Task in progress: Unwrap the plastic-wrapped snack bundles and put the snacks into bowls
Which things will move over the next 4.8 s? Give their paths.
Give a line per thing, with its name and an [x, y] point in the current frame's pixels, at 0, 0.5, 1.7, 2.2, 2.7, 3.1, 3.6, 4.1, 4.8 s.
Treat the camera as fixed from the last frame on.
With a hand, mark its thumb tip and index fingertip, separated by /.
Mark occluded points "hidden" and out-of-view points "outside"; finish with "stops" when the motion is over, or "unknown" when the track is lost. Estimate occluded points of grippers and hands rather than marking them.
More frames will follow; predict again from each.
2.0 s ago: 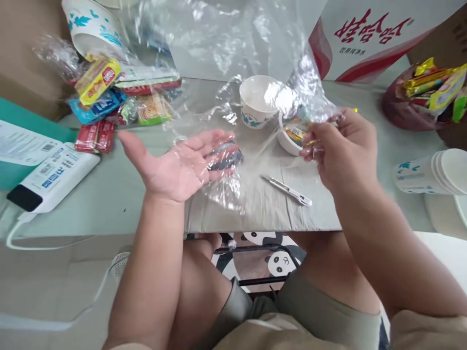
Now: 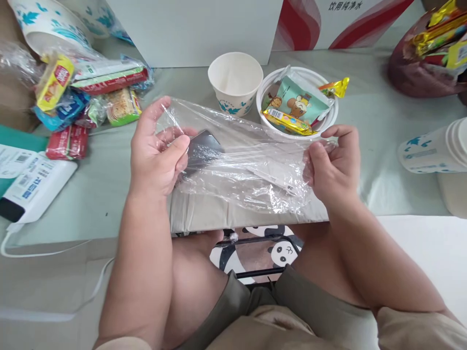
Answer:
clear plastic wrap: [241, 163] [227, 191] [250, 167] [240, 149] [252, 172] [244, 159] [248, 168] [248, 178] [259, 169]
left hand: [194, 135]/[169, 101] [208, 158]/[204, 121] [244, 175]/[229, 125] [226, 165]/[231, 157] [236, 164]/[227, 154] [227, 147]/[219, 141] [234, 171]/[235, 161] [234, 178]/[233, 150] [258, 181]/[262, 157]
right hand: [309, 140]/[321, 141] [264, 174]/[274, 137] [276, 155]/[299, 114] [267, 167]/[263, 165] [275, 158]/[284, 149] [263, 163]/[274, 167] [269, 162]/[264, 157] [280, 171]/[271, 154] [264, 172]/[263, 167]

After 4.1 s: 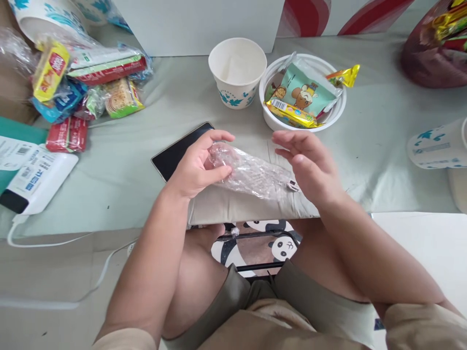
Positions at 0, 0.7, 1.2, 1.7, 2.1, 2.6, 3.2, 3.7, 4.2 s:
clear plastic wrap: [250, 172] [261, 163] [268, 58] hidden hidden hidden hidden hidden hidden
clear plastic wrap: [107, 65] [107, 65] [107, 65] [107, 65] [107, 65] [104, 67] [213, 163] [239, 175] [238, 178]
bundle of long snack packets: [108, 66] [108, 66] [108, 66] [108, 66] [108, 66] [108, 68] [219, 160] [240, 167] [239, 170]
yellow-orange snack stick: hidden hidden hidden hidden hidden hidden [219, 169] [238, 170] [237, 171]
left hand: [235, 172]/[234, 143] [260, 174]/[265, 150] [222, 148]/[220, 140] [181, 131]/[184, 134] [140, 122]/[151, 133] [141, 128]/[150, 138] [207, 146]/[210, 117] [230, 149]/[230, 136] [226, 148]/[228, 139]
right hand: [283, 164]/[274, 147] [267, 165]/[266, 160] [270, 60]/[262, 36] unknown

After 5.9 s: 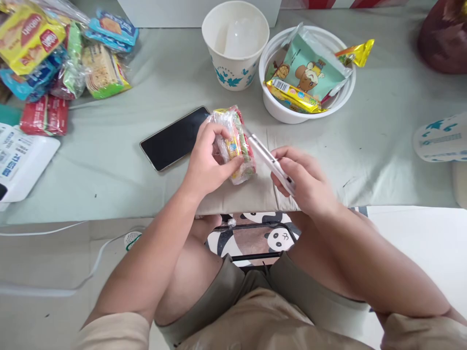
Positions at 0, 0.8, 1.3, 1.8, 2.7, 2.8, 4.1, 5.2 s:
clear plastic wrap: [232, 142] [201, 126] [174, 113] [205, 135] [214, 154] [209, 153] [231, 149] [231, 149]
bundle of long snack packets: [235, 144] [205, 127] [178, 111] [206, 127] [218, 148] [214, 148] [222, 153] [233, 156]
white utility knife: [272, 163] [245, 152] [245, 171] [294, 152] [299, 156] stops
yellow-orange snack stick: [234, 148] [206, 134] [182, 122] [206, 138] [215, 152] [212, 152] [230, 149] [227, 154]
right hand: [274, 160]/[274, 165] [251, 169]/[256, 168] [251, 181]/[254, 180] [299, 161]/[300, 157] [259, 189]/[239, 193] [260, 189]/[240, 194] [311, 158]/[313, 159] [234, 176]/[240, 140]

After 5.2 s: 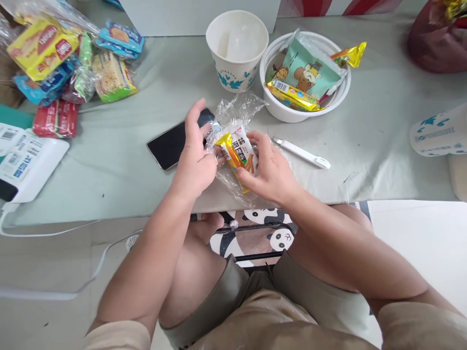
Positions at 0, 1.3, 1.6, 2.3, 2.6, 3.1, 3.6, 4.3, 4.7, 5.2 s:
clear plastic wrap: [235, 146] [217, 145] [213, 147] [216, 146] [212, 146] [206, 151] [213, 152] [208, 159] [188, 173] [237, 194]
bundle of long snack packets: [237, 153] [323, 131] [314, 107] [299, 67] [292, 64] [314, 59] stops
yellow-orange snack stick: [231, 152] [342, 122] [324, 98] [298, 64] [291, 78] [327, 48] [311, 91] [319, 82] stops
left hand: [226, 147]/[205, 101] [184, 142]/[145, 98] [192, 135]/[157, 93] [184, 136]/[149, 91] [183, 136]/[150, 91] [183, 134]/[148, 87] [188, 135]/[156, 89] [191, 135]/[166, 84] [183, 141]/[175, 92] [217, 146]/[217, 147]
right hand: [237, 173]/[243, 139] [295, 152]/[335, 91] unknown

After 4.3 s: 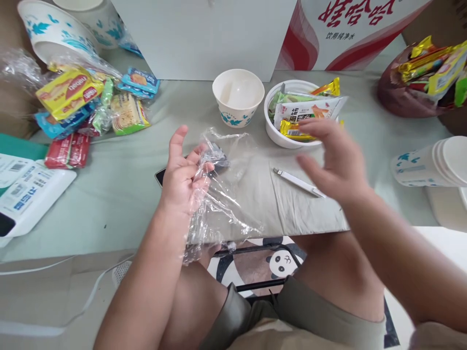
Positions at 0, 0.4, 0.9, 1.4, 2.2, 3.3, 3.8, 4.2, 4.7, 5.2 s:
clear plastic wrap: [219, 193] [204, 210] [248, 228] [258, 169] [245, 197] [266, 174] [283, 183] [260, 227] [256, 209] [272, 189]
left hand: [206, 171]/[186, 128] [200, 179]/[194, 137] [230, 183]/[228, 181] [201, 137]/[232, 157] [219, 193]/[224, 187] [213, 182]/[189, 161] [217, 183]/[205, 183] [239, 172]/[218, 182] [195, 152]/[186, 167] [254, 186]/[229, 149]
right hand: [297, 154]/[292, 129] [234, 166]/[241, 169] [293, 161]/[284, 179] [333, 144]/[311, 162] [300, 155]/[296, 165] [314, 188]/[323, 156] [354, 183]/[351, 185] [352, 182]/[361, 159] [279, 211]/[284, 212] [302, 182]/[299, 157]

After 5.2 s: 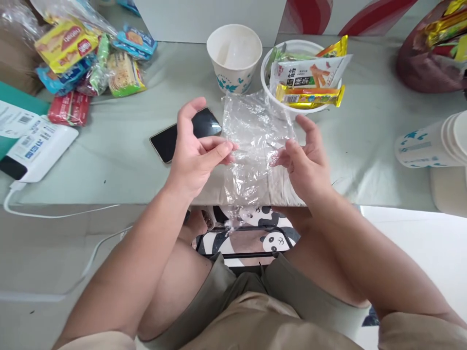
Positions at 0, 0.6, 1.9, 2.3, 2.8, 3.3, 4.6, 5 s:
clear plastic wrap: [254, 151] [252, 159] [245, 171] [255, 167] [252, 172] [258, 18] hidden hidden
left hand: [235, 143]/[214, 107] [237, 167]/[235, 154] [237, 175]/[238, 157] [249, 163]/[255, 150] [256, 174]/[258, 151] [227, 105]/[226, 114] [222, 85]/[225, 86] [219, 81]/[211, 71]
right hand: [282, 142]/[286, 120] [274, 159]/[281, 163] [273, 162]/[279, 146] [261, 175]/[260, 175] [260, 169]/[261, 153] [275, 10]/outside outside outside

